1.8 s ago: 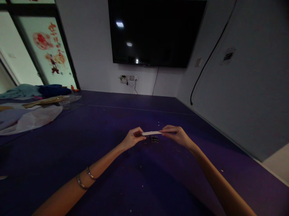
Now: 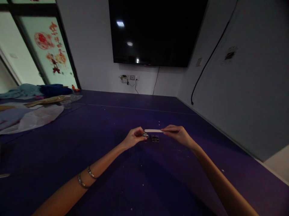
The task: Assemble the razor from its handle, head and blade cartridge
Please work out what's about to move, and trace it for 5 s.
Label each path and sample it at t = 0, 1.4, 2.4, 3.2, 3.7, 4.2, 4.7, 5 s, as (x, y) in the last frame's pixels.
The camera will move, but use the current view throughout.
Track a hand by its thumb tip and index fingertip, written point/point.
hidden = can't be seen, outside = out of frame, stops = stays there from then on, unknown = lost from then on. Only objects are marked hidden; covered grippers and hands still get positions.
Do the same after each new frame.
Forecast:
gray and black razor handle: (144, 135) (143, 133) (144, 134) (140, 129) (143, 129) stops
white toothbrush: (156, 131) (158, 133) (158, 133) (157, 130) (151, 141) (150, 142) (151, 138) (150, 140)
left hand: (148, 139)/(143, 137) (147, 138)/(143, 135) (148, 138)/(144, 136) (143, 130)/(143, 131) stops
right hand: (164, 134)/(160, 131) (166, 134)/(161, 131) (164, 135)/(161, 133) (157, 133)/(157, 135) (152, 142)/(151, 152) (152, 141)/(152, 154) (150, 140)/(150, 151) (151, 140)/(150, 151)

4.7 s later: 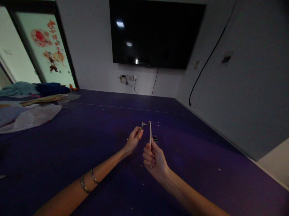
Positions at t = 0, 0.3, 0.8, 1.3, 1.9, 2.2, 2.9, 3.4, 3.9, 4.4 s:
gray and black razor handle: (141, 128) (142, 128) (143, 130) (143, 130) (142, 129) (141, 129) (142, 130) (144, 133) (147, 136) (147, 141)
white toothbrush: (150, 138) (150, 140) (151, 138) (149, 142) (151, 139) (149, 142) (161, 130) (158, 134) stops
left hand: (143, 131)/(143, 132) (143, 131)/(143, 132) (145, 132)/(144, 134) (144, 133)/(144, 134) (144, 131)/(143, 133) (144, 131)/(143, 133) (145, 133)/(144, 132) (146, 134)/(147, 135) (148, 136)/(150, 138) (149, 136)/(151, 140)
right hand: (150, 140)/(150, 151) (151, 140)/(150, 151) (151, 140)/(151, 151) (149, 145)/(149, 154) (150, 141)/(150, 150) (149, 142)/(149, 152) (162, 132)/(161, 144) (161, 135)/(164, 146) stops

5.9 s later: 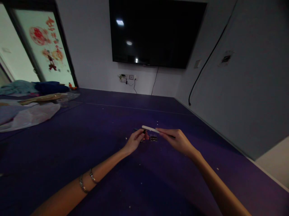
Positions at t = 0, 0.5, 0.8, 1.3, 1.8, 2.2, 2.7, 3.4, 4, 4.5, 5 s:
gray and black razor handle: (144, 134) (144, 134) (144, 135) (142, 138) (143, 139) (143, 139) (142, 139) (142, 137) (139, 135) (138, 136) (140, 142)
white toothbrush: (154, 130) (157, 130) (157, 132) (152, 134) (149, 139) (148, 139) (145, 141) (147, 139) (148, 139) (152, 124) (150, 130)
left hand: (145, 134)/(148, 135) (145, 134)/(148, 136) (146, 134)/(148, 135) (145, 133)/(146, 133) (146, 134)/(147, 135) (146, 134)/(146, 135) (145, 133)/(145, 134) (145, 133)/(145, 133) (142, 130)/(143, 131) (140, 132)/(141, 133) (144, 137)/(143, 139)
right hand: (162, 136)/(155, 130) (165, 135)/(158, 130) (165, 136)/(159, 132) (154, 137)/(152, 140) (149, 144)/(148, 149) (147, 145)/(146, 150) (145, 145)/(144, 150) (147, 142)/(146, 147) (148, 144)/(147, 147) (155, 127)/(153, 127) (154, 131)/(152, 131)

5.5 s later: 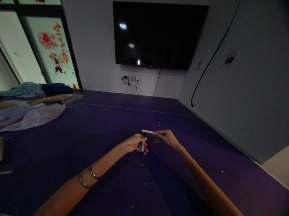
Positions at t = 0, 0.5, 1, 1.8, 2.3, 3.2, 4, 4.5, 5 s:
gray and black razor handle: (143, 143) (143, 143) (144, 141) (142, 138) (142, 139) (142, 140) stops
white toothbrush: (152, 133) (155, 132) (161, 125) (154, 146) (151, 150) stops
right hand: (157, 134)/(154, 133) (158, 133)/(156, 133) (164, 128)/(161, 128) (153, 142)/(155, 144) (150, 146)/(151, 147) (157, 139)/(155, 139) (157, 138)/(156, 138) (157, 133)/(155, 133) (156, 135)/(152, 134)

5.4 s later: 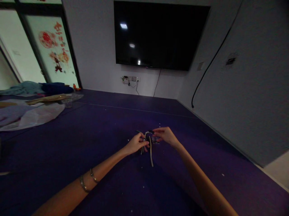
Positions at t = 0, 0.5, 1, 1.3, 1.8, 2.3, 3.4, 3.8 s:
gray and black razor handle: (144, 142) (145, 140) (145, 141) (145, 141) (145, 141) (146, 142) (140, 133) (142, 134)
razor blade cartridge with green strip: (150, 132) (149, 131) (147, 131) (147, 131) (146, 131) (147, 132) (143, 123) (142, 122)
left hand: (149, 142)/(145, 139) (151, 144)/(148, 142) (150, 144)/(147, 142) (150, 144)/(147, 142) (151, 144)/(148, 142) (153, 145)/(149, 143) (144, 130)/(144, 130) (145, 129)/(147, 129)
right hand: (154, 134)/(152, 131) (154, 133)/(151, 130) (153, 132)/(149, 130) (152, 132)/(149, 131) (152, 133)/(148, 131) (153, 133)/(152, 132) (154, 130)/(152, 133) (142, 142)/(144, 146)

